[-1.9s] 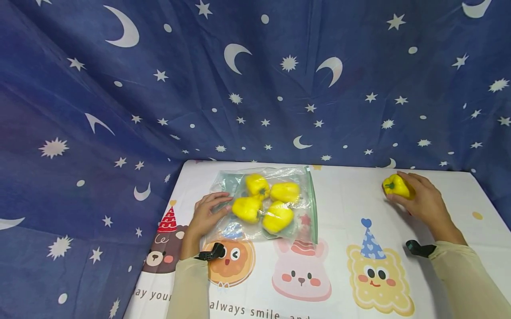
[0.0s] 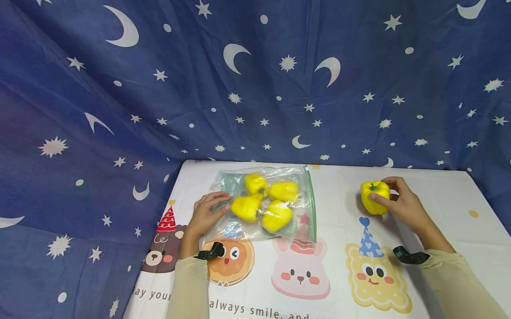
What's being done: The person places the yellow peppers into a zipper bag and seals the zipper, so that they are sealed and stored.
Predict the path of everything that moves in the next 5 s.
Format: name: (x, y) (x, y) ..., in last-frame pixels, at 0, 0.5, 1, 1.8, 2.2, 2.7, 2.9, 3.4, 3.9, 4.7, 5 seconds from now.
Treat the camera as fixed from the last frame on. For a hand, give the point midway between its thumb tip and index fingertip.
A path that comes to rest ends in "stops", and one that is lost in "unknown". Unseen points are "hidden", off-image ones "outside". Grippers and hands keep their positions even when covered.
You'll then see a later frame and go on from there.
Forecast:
yellow bell pepper: (375, 197) (362, 200) (348, 201) (328, 206) (317, 212) (309, 212) (308, 213) (305, 212) (296, 212) (288, 213) (286, 213)
right hand: (375, 188) (360, 191) (350, 193) (331, 200) (323, 204) (319, 206) (320, 207) (319, 208) (311, 206) (302, 207) (300, 208)

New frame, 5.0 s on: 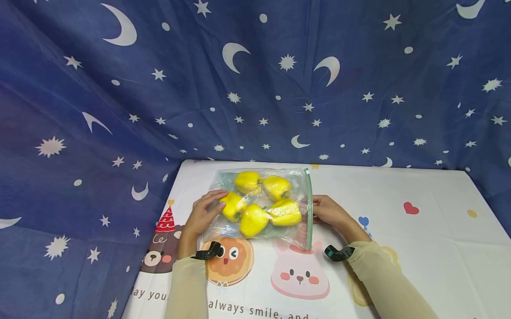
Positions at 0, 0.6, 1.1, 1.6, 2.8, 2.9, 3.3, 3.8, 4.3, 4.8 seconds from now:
left hand: (226, 200) (225, 199) (225, 198) (244, 179) (299, 166) (300, 167) (303, 167) (305, 166) stops
right hand: (299, 207) (300, 207) (309, 203) (318, 184) (307, 172) (306, 172) (306, 171) (307, 168) (308, 171) (307, 175)

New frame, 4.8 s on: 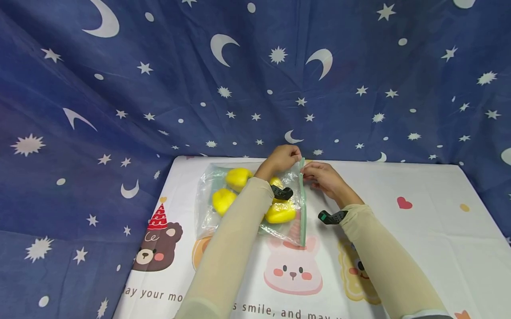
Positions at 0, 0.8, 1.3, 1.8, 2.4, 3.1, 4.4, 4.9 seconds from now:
right hand: (300, 172) (299, 181) (298, 189) (298, 200) (299, 208) (303, 225) (300, 218) (298, 197)

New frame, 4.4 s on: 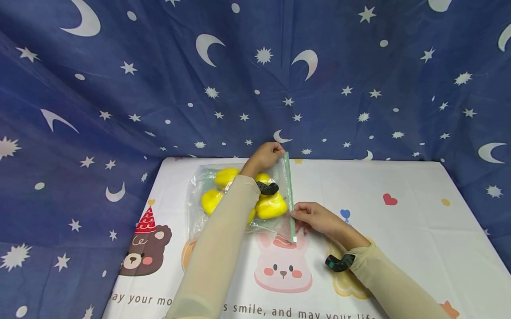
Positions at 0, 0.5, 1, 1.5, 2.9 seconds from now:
right hand: (290, 217) (287, 196) (288, 194) (293, 196) unknown

